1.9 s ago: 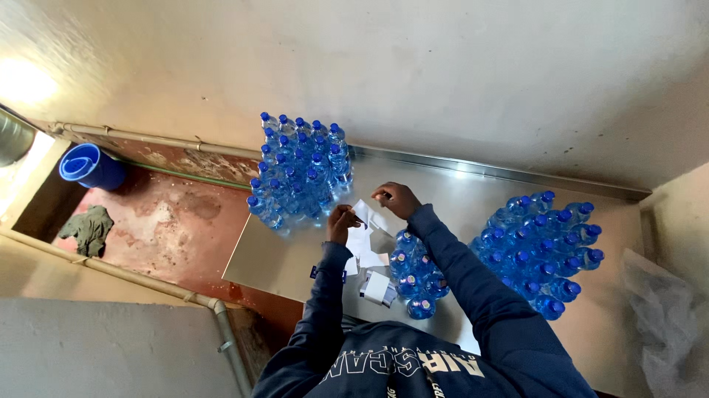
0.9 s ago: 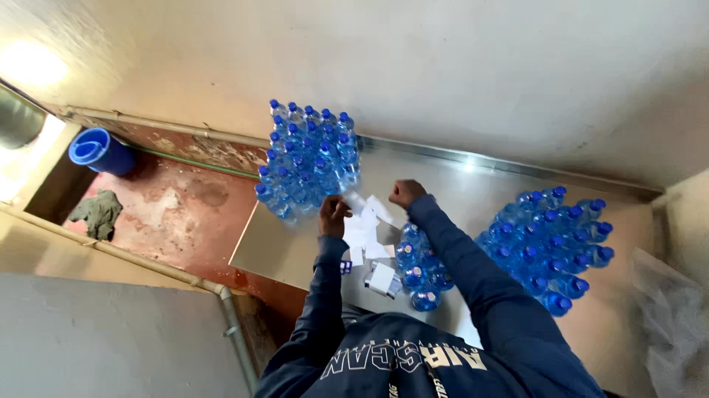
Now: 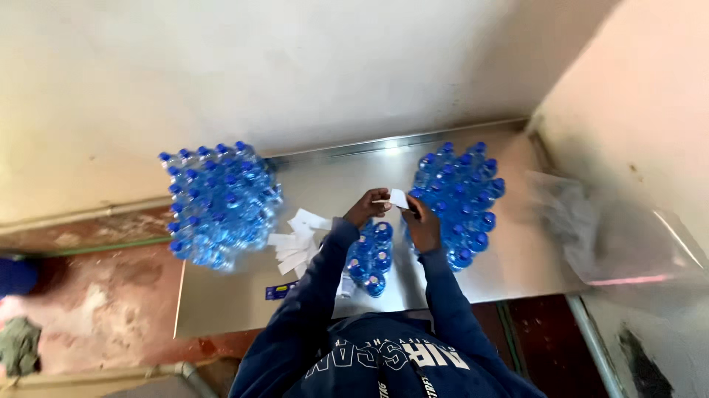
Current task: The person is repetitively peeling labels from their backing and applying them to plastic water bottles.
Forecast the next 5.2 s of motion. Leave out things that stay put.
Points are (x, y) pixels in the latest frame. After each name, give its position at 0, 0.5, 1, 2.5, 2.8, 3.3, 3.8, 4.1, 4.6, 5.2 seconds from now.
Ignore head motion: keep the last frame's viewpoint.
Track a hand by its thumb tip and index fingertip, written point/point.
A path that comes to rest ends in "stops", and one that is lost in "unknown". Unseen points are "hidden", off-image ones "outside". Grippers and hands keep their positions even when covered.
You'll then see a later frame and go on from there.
blue bottle label: (398, 199) (435, 195) (455, 214) (341, 173) (340, 174) (340, 175) (342, 178) (337, 193) (318, 219) hidden
clear water bottle with blue cap: hidden hidden (422, 210) (299, 172) (300, 172) (299, 172) (303, 175) (306, 184) (287, 205) (223, 255)
left hand: (393, 202)/(390, 187) (430, 200)/(430, 169) (422, 213)/(418, 187) (337, 194)/(298, 161) (337, 193)/(302, 159) (334, 191)/(305, 156) (337, 195)/(308, 163) (301, 183)/(311, 163) (294, 202)/(284, 180) (236, 240)/(209, 252)
right hand: (401, 206)/(403, 192) (435, 214)/(457, 194) (464, 219)/(468, 209) (346, 173)/(353, 156) (342, 176)/(350, 159) (343, 176)/(351, 158) (346, 175)/(351, 164) (340, 181)/(340, 185) (301, 220)/(305, 193) (300, 300)/(298, 284)

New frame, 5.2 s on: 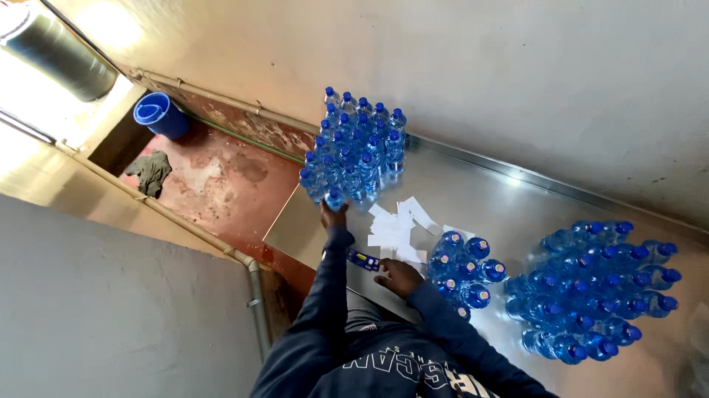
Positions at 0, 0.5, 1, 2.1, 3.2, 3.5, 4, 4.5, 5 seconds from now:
clear water bottle with blue cap: (335, 198) (325, 185) (324, 192) (324, 192) (324, 192) (324, 192) hidden hidden hidden
blue bottle label: (366, 261) (364, 258) (356, 259) (401, 225) (409, 206) (384, 197) (469, 199) (612, 266) (555, 221)
clear water bottle with blue cap: hidden hidden hidden hidden hidden hidden hidden (539, 274) (492, 173)
white label backing paper: hidden hidden hidden (405, 222) (415, 210) (432, 212) hidden hidden hidden
left hand: (351, 191)/(323, 188) (339, 180)/(317, 189) (330, 227)/(316, 223) (400, 208)/(399, 202) (399, 201)/(400, 198) (377, 195)/(378, 193) (475, 206)/(471, 197) (531, 278)/(548, 259) (460, 153)/(503, 147)
right hand: (374, 276)/(378, 259) (365, 278)/(371, 266) (359, 268)/(360, 262) (399, 225)/(397, 223) (433, 198)/(422, 198) (449, 200)/(442, 200) (466, 205)/(467, 196) (621, 268)/(642, 268) (566, 215)/(568, 210)

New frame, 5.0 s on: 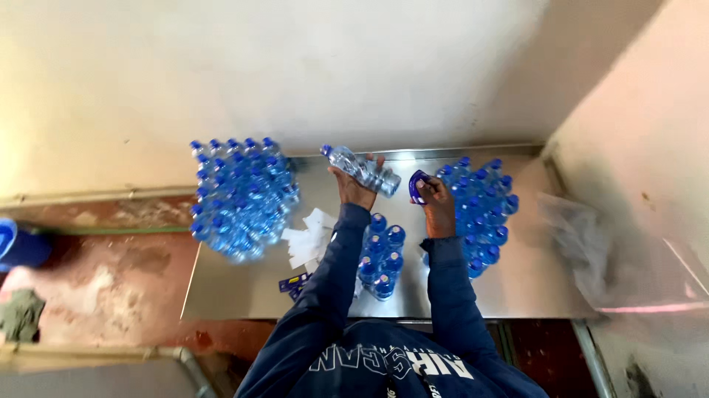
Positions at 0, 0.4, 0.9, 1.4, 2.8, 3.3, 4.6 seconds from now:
blue bottle label: (418, 187) (372, 183) (349, 196) (342, 200) (345, 201) (332, 201) hidden
clear water bottle with blue cap: (361, 170) (328, 178) (324, 181) (327, 178) (330, 183) (313, 183) hidden
left hand: (329, 164)/(360, 148) (334, 188)/(320, 165) (335, 203)/(321, 163) (338, 203)/(319, 160) (336, 205)/(321, 167) (322, 185)/(320, 171) (288, 279)/(284, 264)
right hand: (421, 180)/(423, 175) (369, 171)/(367, 175) (340, 189)/(349, 195) (336, 189)/(346, 195) (350, 191)/(354, 187) (313, 206)/(326, 179) (311, 294)/(309, 281)

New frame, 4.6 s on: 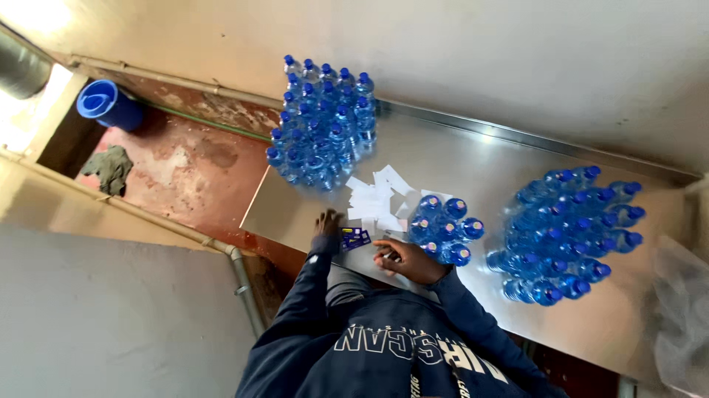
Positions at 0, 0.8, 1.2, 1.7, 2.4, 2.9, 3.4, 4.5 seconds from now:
blue bottle label: (353, 235) (363, 248) (387, 200) (402, 160) (398, 153) (391, 152) (403, 148) (473, 182)
left hand: (346, 225)/(347, 209) (363, 218)/(357, 218) (383, 183)/(379, 178) (406, 142)/(405, 134) (397, 146)/(399, 146) (392, 146)/(393, 146) (371, 141)/(375, 142) (443, 157)/(446, 156)
right hand: (373, 262)/(372, 243) (387, 240)/(385, 228) (392, 186)/(392, 182) (402, 151)/(401, 154) (401, 142)/(397, 139) (395, 147)/(394, 142) (434, 136)/(434, 135) (464, 157)/(468, 154)

